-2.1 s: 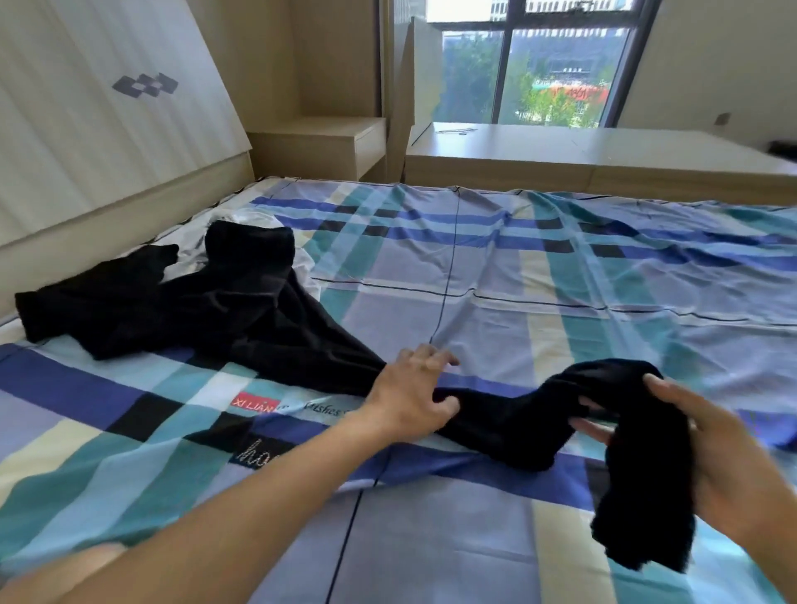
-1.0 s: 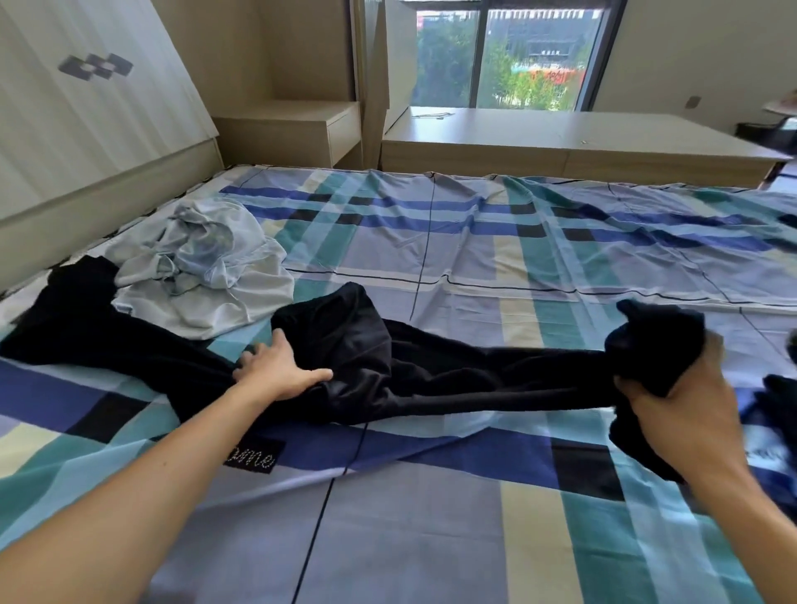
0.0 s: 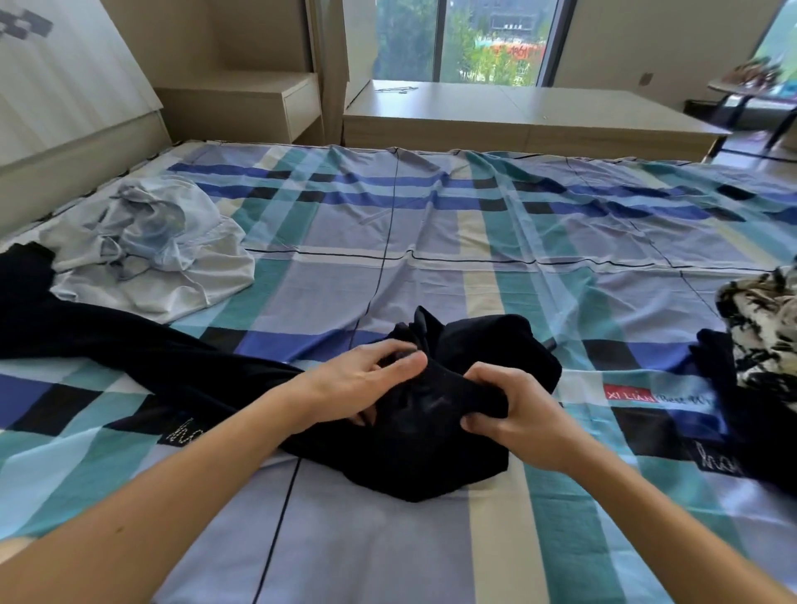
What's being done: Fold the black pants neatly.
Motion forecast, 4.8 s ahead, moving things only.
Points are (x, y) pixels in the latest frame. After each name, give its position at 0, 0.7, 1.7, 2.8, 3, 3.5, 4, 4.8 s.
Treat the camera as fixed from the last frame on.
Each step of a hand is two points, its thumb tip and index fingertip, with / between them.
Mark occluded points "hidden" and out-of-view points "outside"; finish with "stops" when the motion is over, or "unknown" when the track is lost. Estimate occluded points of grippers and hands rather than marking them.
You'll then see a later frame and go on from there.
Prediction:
black pants: (423, 417) (395, 420) (385, 418) outside (468, 2) outside outside (356, 24)
left hand: (425, 354)/(425, 352) (351, 417)/(342, 382) (350, 340)/(348, 336) unknown
right hand: (467, 422)/(463, 404) (441, 440)/(463, 409) (447, 458)/(449, 406) outside outside outside outside outside

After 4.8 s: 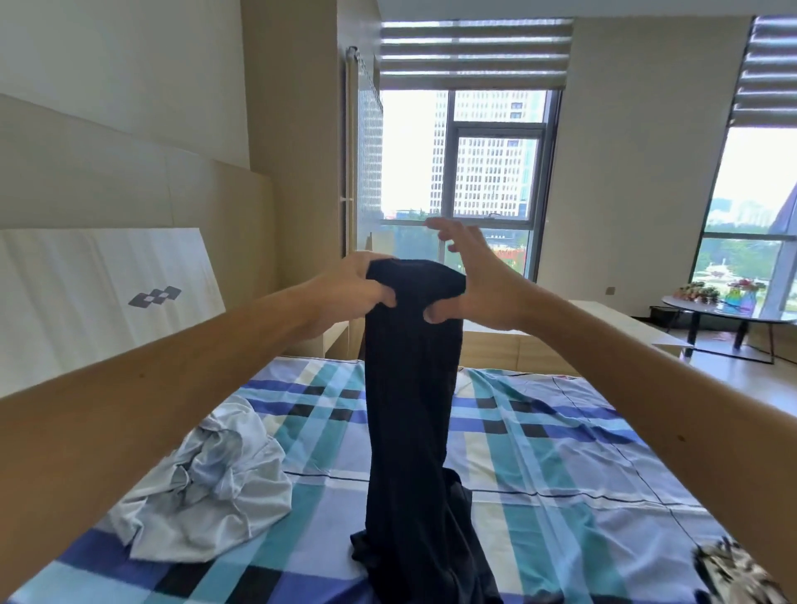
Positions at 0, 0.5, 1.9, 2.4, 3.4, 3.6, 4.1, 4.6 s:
black pants: (411, 436) (416, 487) (352, 503) outside outside outside outside outside
left hand: (390, 300)/(411, 284) (401, 427)/(406, 393) (292, 483)/(293, 477) (369, 554)/(356, 571) outside/(330, 587) outside outside outside/(149, 597)
right hand: (421, 314)/(420, 240) (404, 386)/(402, 372) (495, 490)/(498, 497) outside outside/(600, 582) outside outside outside

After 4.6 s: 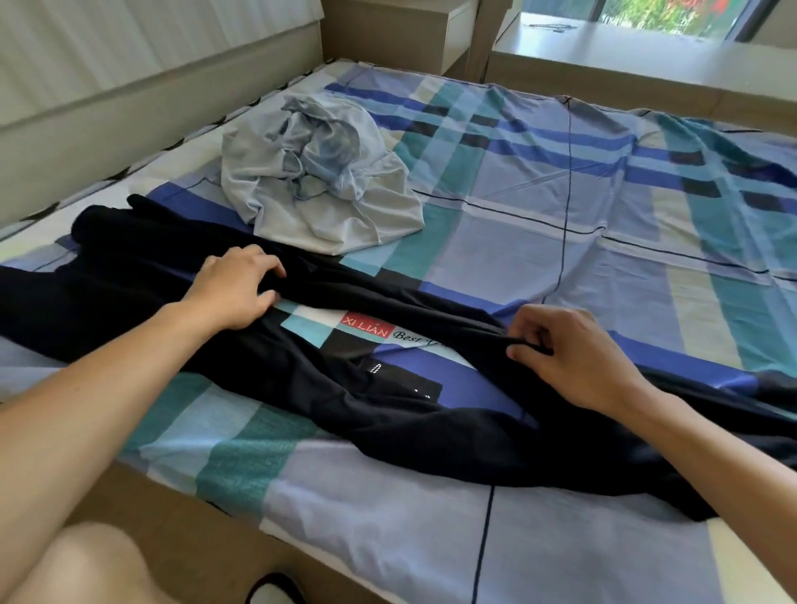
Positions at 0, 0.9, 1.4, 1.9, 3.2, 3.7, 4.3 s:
black pants: (498, 417) (484, 306) (488, 334) (457, 298) (407, 299) (390, 292) (434, 318)
left hand: (277, 293)/(282, 272) (228, 148)/(234, 145) (192, 248)/(203, 226) (107, 90)/(131, 91) (70, 151)/(84, 154) (109, 154)/(109, 143) (298, 400)/(318, 360)
right hand: (512, 351)/(520, 344) (567, 268)/(578, 277) (555, 297)/(554, 301) (561, 272)/(562, 282) (485, 318)/(481, 296) (469, 273)/(475, 291) (432, 422)/(437, 406)

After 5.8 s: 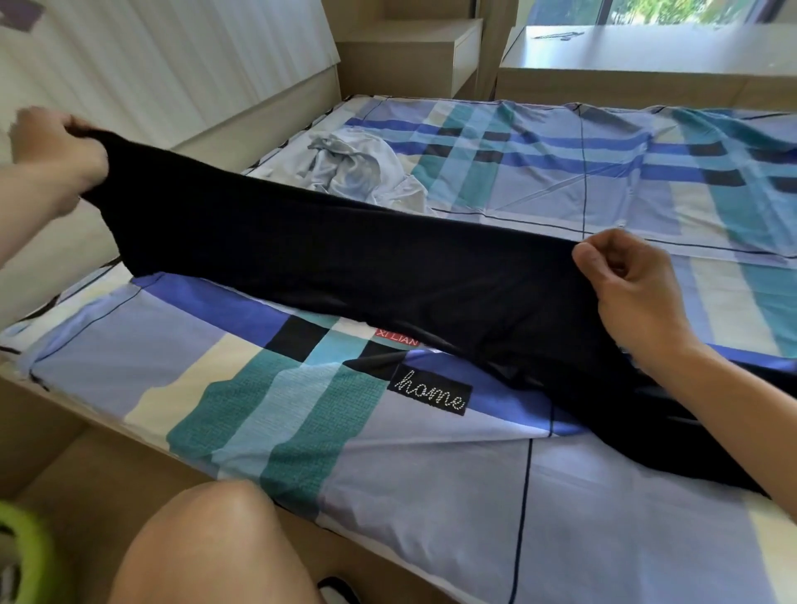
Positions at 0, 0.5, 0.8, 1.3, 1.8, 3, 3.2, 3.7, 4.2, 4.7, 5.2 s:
black pants: (461, 286) (418, 282) (411, 313) (399, 312) (383, 305) (423, 327) (464, 337) (555, 373) (592, 384) (601, 382) (634, 385)
right hand: (574, 244)/(574, 264) (537, 262)/(546, 282) unknown

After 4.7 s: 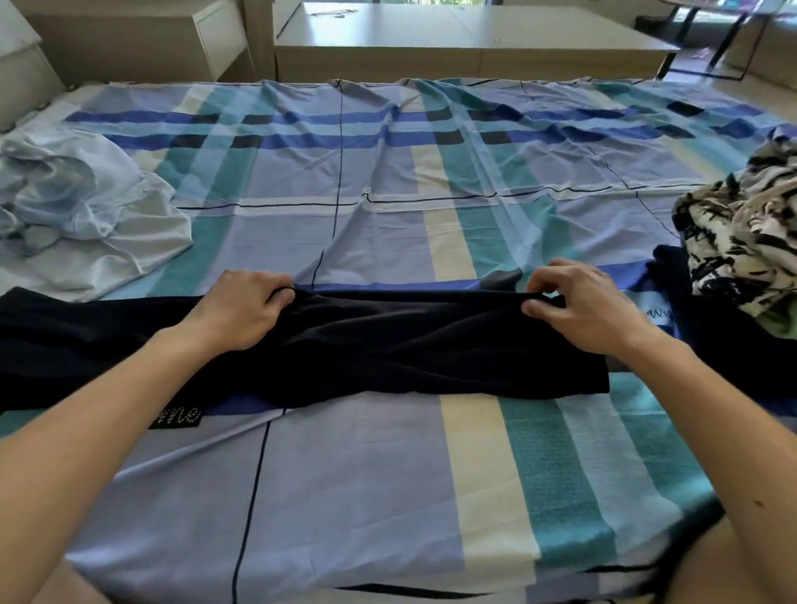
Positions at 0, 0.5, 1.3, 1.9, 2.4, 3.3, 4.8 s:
black pants: (330, 346) (365, 339) (269, 330) (198, 316) (201, 336) (393, 355) (277, 363)
left hand: (289, 291)/(282, 305) (346, 290)/(347, 290) (445, 256)/(440, 249) (58, 247)/(48, 232) (90, 313)/(57, 322) (383, 366)/(381, 306) (272, 376)/(250, 296)
right hand: (521, 306)/(528, 301) (552, 328)/(554, 294) (478, 260)/(461, 225) (385, 305)/(371, 279) (285, 313)/(304, 307) (464, 354)/(479, 320) (284, 372)/(305, 307)

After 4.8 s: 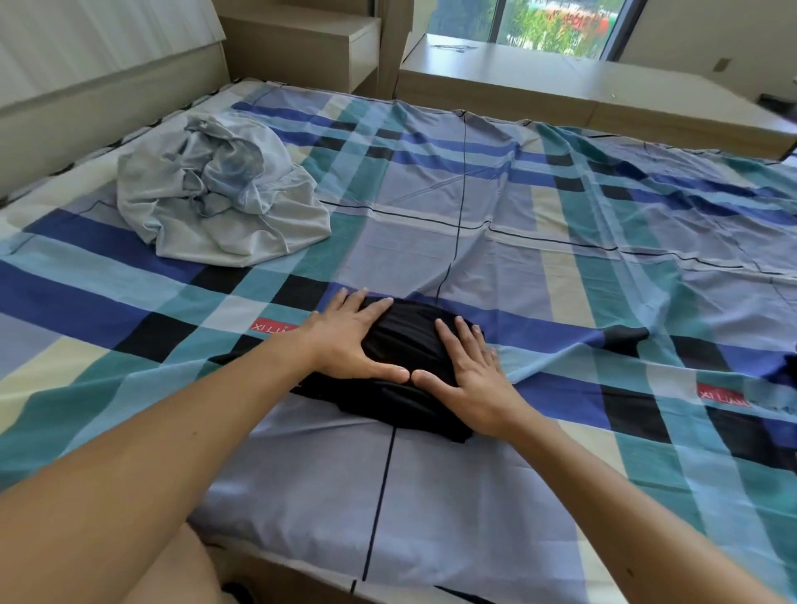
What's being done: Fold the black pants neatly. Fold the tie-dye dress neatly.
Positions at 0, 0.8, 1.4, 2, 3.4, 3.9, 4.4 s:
black pants: (405, 361) (564, 296) outside outside hidden hidden hidden
left hand: (405, 373)/(388, 295) (512, 255)/(496, 268) outside outside (504, 217)/(500, 188) (307, 261)/(286, 225) (232, 219)/(228, 186)
right hand: (413, 371)/(436, 316) (630, 290)/(635, 239) outside outside (587, 189)/(606, 140) (379, 215)/(388, 170) (390, 249)/(394, 203)

